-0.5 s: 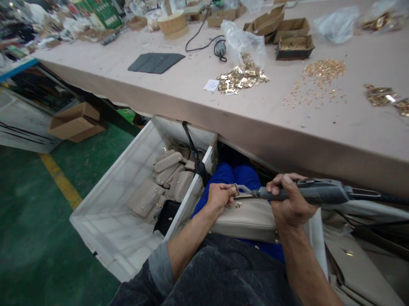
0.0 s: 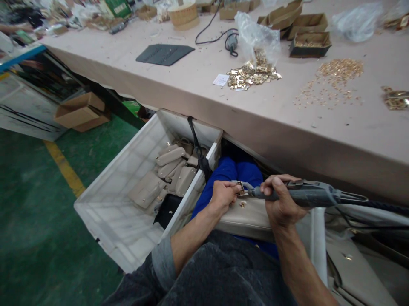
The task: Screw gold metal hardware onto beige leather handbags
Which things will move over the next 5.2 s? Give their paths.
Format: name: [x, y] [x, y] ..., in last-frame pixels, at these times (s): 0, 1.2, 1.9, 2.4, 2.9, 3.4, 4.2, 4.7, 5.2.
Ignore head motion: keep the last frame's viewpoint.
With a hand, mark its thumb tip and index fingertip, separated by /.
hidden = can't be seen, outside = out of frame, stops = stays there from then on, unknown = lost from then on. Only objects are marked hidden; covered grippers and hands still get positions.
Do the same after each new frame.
grey electric screwdriver: [299, 195] [283, 197] [285, 198] [282, 197] [274, 203] [325, 210] [314, 206] stops
left hand: [243, 185]/[241, 190] [240, 187]/[238, 189] [243, 190]/[239, 189] [241, 188]/[239, 189] [237, 192]/[238, 191] [239, 192]/[238, 188] [230, 194]/[229, 185] [231, 195]/[230, 185] [232, 192]/[231, 188]
right hand: [275, 179]/[276, 183] [261, 183]/[262, 184] [264, 182]/[264, 184] [258, 182]/[259, 185] [241, 191]/[242, 194] [299, 200]/[297, 196] [317, 194]/[316, 196] [315, 192]/[312, 194] [314, 192]/[311, 193]

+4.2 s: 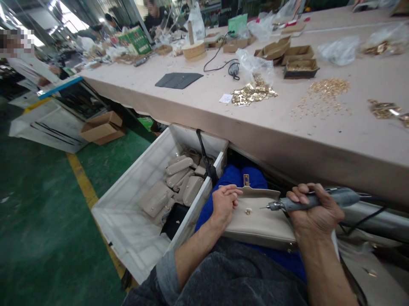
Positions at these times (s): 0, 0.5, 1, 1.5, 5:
left hand: [238, 195]/[237, 187] [239, 195]/[238, 187] [240, 192]/[239, 190] [237, 188]/[237, 180] [251, 191]/[253, 191]

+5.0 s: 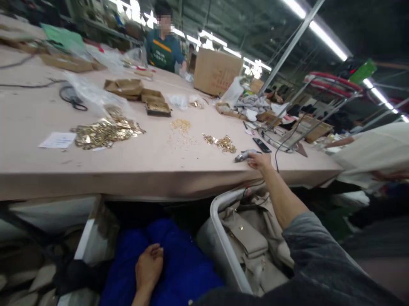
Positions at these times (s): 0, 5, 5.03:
beige leather handbag: hidden [169, 285] [165, 293]
left hand: [159, 249]/[161, 246] [136, 273]/[131, 255] [134, 279]/[131, 259]

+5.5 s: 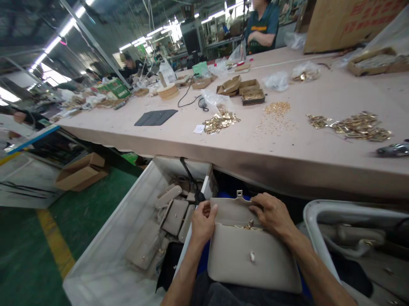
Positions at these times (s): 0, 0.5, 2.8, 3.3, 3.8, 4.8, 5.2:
beige leather handbag: [251, 248] [252, 256] hidden hidden [236, 241] [239, 242] [242, 238]
gold metal clasp plate: hidden [242, 209] hidden hidden [230, 212] [236, 219] hidden
left hand: [218, 205]/[215, 205] [244, 199]/[243, 200] unknown

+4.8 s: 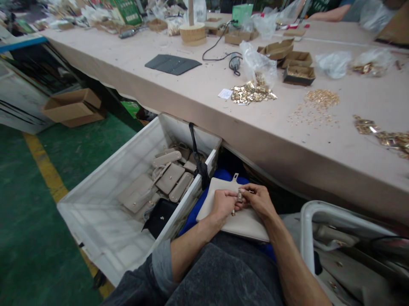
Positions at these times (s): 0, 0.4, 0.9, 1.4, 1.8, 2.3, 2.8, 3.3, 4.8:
beige leather handbag: [238, 216] [240, 213] [229, 191] [228, 195] [244, 221] [238, 219] [238, 218] [238, 218] [241, 221]
gold metal clasp plate: [240, 196] hidden hidden hidden [242, 201] [239, 203] [240, 205] [240, 202] [243, 196]
left hand: [241, 198]/[240, 197] [239, 203]/[237, 198] [226, 176]/[227, 180] [243, 190]/[235, 189] [244, 197]/[239, 193] [242, 199]/[239, 194] [240, 200]/[239, 194] [243, 198]/[239, 195] [242, 194]/[244, 205]
right hand: [240, 190]/[239, 191] [246, 185]/[243, 187] [246, 192]/[241, 193] [249, 194]/[245, 197] [249, 189]/[247, 191] [240, 195]/[238, 197] [239, 196]/[238, 198] [242, 196]/[238, 196] [246, 195]/[245, 202]

